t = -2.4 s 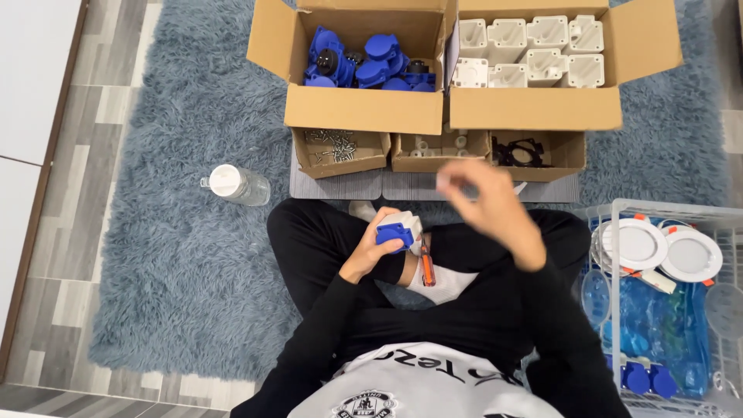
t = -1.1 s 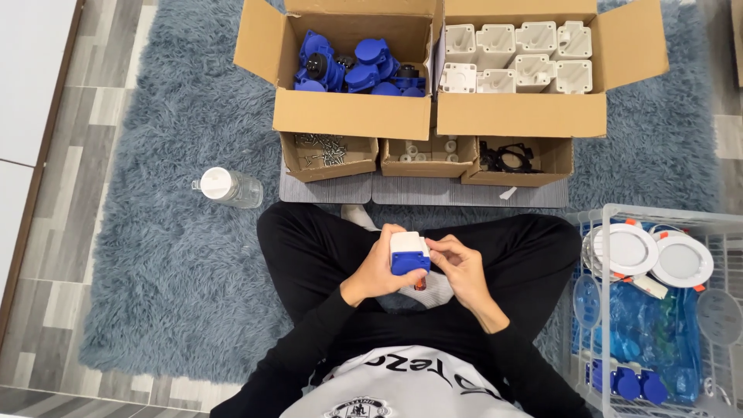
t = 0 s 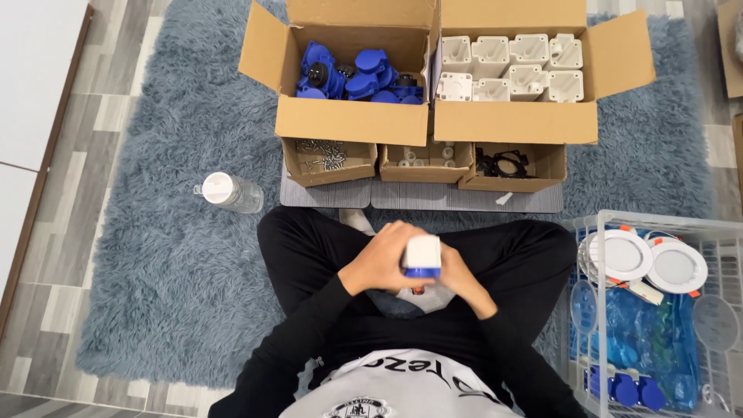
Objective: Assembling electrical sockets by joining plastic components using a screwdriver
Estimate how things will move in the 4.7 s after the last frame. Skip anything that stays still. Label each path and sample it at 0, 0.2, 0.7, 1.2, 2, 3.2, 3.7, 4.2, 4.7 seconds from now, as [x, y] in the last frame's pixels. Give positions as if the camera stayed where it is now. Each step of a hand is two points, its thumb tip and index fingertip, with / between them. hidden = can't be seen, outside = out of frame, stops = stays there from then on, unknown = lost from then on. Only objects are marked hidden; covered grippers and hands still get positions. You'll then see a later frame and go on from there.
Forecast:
blue and white socket: [423, 257] [416, 226] [420, 204] [418, 194] stops
orange-handled screwdriver: [418, 290] [411, 273] [434, 268] [395, 185] [298, 134] [399, 148] [411, 150] [424, 156] [455, 147]
small metal screw: hidden hidden hidden hidden hidden [340, 145] [346, 143] [347, 152] [387, 187]
left hand: [431, 279]/[429, 233] [430, 242]/[416, 204] [431, 221]/[415, 185] [427, 212]/[407, 179] [393, 201]/[370, 174] [341, 145]/[345, 139] [339, 144]/[346, 138] [343, 152]/[353, 139] [387, 193]/[393, 178]
right hand: [424, 250]/[423, 255] [403, 283]/[404, 261] [437, 274]/[433, 261] [480, 189]/[519, 176] [394, 147]/[412, 129] [460, 147]/[487, 133] [469, 148]/[498, 134] [484, 151]/[514, 136] [497, 153]/[542, 102]

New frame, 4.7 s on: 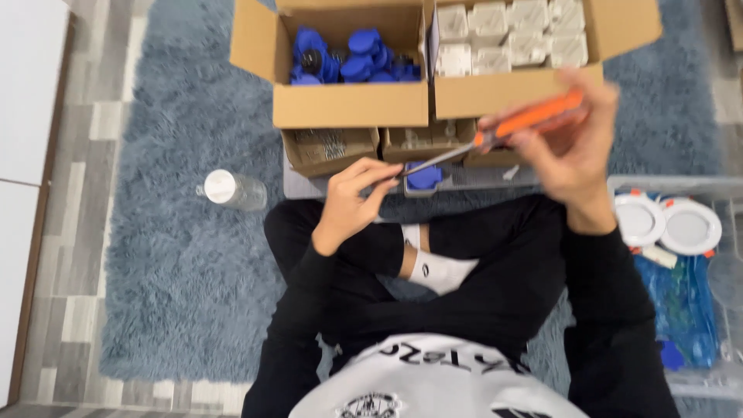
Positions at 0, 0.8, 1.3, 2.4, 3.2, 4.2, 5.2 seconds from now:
orange-handled screwdriver: [493, 136] [473, 118] [457, 119] [451, 119] [448, 123] stops
small metal screw: [397, 176] [438, 162] [434, 167] hidden hidden hidden hidden
left hand: [396, 182]/[402, 166] [438, 191]/[428, 171] [433, 193]/[423, 175] stops
right hand: [511, 131]/[559, 73] [477, 116]/[489, 86] [453, 128]/[465, 72] [425, 116]/[442, 70] [422, 119]/[438, 76] [419, 118]/[435, 82] [436, 133]/[423, 82]

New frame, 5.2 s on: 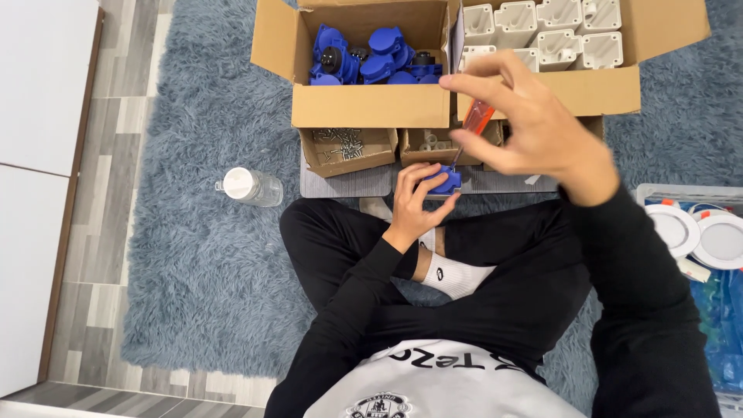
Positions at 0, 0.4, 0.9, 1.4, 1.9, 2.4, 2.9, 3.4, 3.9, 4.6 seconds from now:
right hand: [460, 131]/[448, 78] [462, 134]/[452, 85] [465, 134]/[446, 80] [459, 133]/[454, 88] [478, 135]/[446, 84] [458, 134]/[464, 94] [499, 142]/[456, 84] [446, 127]/[471, 83] [485, 144]/[463, 87] [497, 147]/[462, 82]

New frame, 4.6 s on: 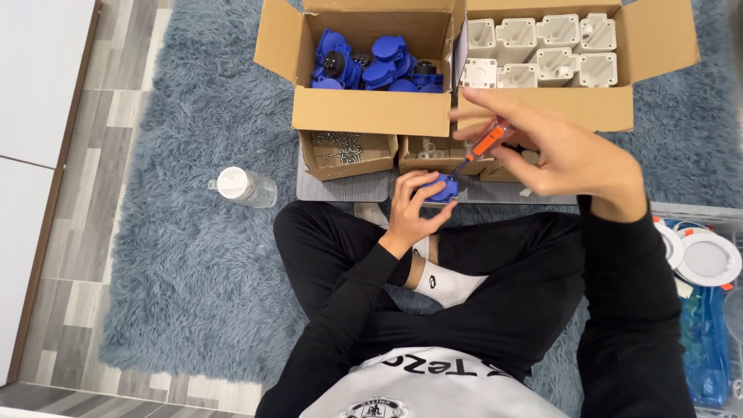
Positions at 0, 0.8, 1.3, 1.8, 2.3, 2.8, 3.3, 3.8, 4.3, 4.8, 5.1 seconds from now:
orange-handled screwdriver: [481, 147] [477, 143] [479, 137] [478, 147] [478, 147] [474, 138] [439, 129] [397, 139] [450, 139] [472, 163] [484, 176]
small metal screw: hidden hidden hidden hidden hidden hidden hidden hidden [350, 139] [367, 160] [377, 170]
left hand: [452, 201]/[443, 183] [452, 201]/[443, 183] [453, 198]/[444, 182] [452, 199]/[443, 181] [452, 200]/[443, 182] [452, 200]/[443, 182] [454, 200]/[446, 182] [460, 206]/[447, 183] [374, 177]/[355, 161] [363, 167]/[364, 152] [375, 176]/[375, 165]
right hand: [498, 158]/[469, 93] [487, 154]/[462, 93] [453, 137]/[471, 96] [498, 158]/[465, 111] [468, 157]/[462, 108] [460, 144]/[474, 97] [446, 130]/[471, 94] [395, 140]/[410, 117] [473, 138]/[504, 122] [505, 161]/[534, 151] [519, 174]/[547, 164]

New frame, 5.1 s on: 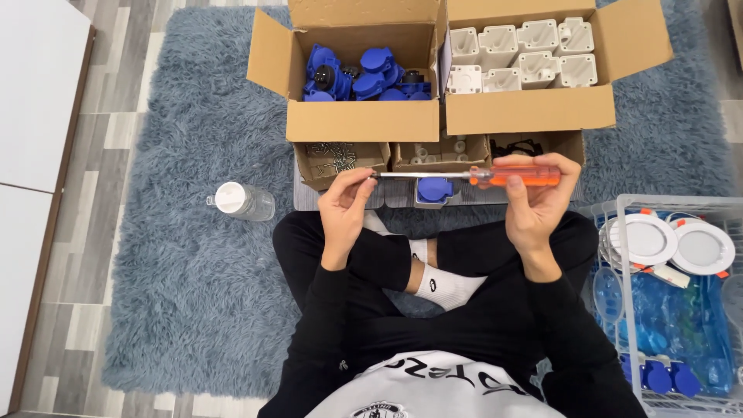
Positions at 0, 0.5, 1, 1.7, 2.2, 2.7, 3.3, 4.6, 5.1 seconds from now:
orange-handled screwdriver: [478, 175] [500, 208] [521, 200] [505, 166] [483, 168] [475, 171] [478, 168] [456, 172] [456, 178]
small metal screw: [375, 174] [400, 214] [421, 226] [445, 194] [438, 191] [436, 194] [438, 197] hidden hidden
left hand: [373, 181]/[372, 170] [396, 218]/[399, 208] [417, 233]/[419, 222] [449, 214]/[438, 183] [448, 205]/[441, 185] [448, 206]/[441, 188] [447, 206]/[440, 188] [441, 210]/[434, 193] [441, 211]/[433, 194]
right hand: [511, 172]/[536, 161] [530, 210]/[561, 188] [539, 205]/[590, 156] [506, 165]/[547, 127] [487, 171]/[510, 127] [488, 182]/[492, 131] [449, 171]/[474, 129] [456, 170]/[458, 169] unknown

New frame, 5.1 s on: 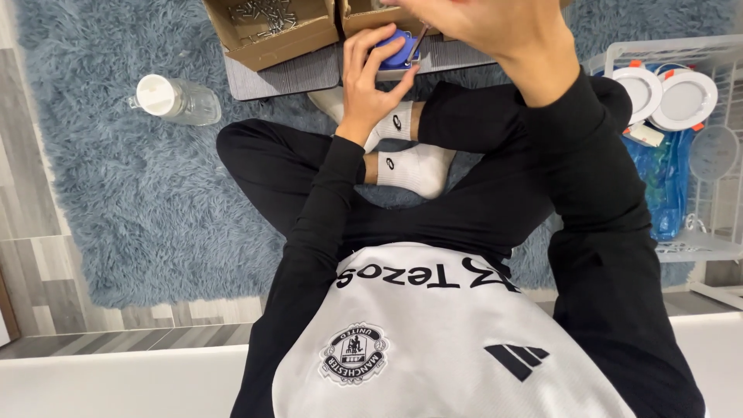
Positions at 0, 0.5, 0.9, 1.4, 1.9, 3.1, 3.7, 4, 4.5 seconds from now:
blue and white socket: [397, 51] [395, 60] [395, 64] [398, 78] [401, 78] [399, 80] [403, 82] [404, 84] [410, 83]
orange-handled screwdriver: [432, 12] [433, 25] [434, 36] [436, 50] [434, 59] [438, 56] [440, 64] [444, 59] [427, 24]
left hand: [415, 66]/[403, 42] [413, 72]/[400, 48] [406, 84]/[401, 55] [413, 90]/[401, 67] [416, 93]/[405, 68] [413, 92]/[404, 69] [416, 95]/[407, 71] [418, 95]/[408, 73] [423, 95]/[412, 74]

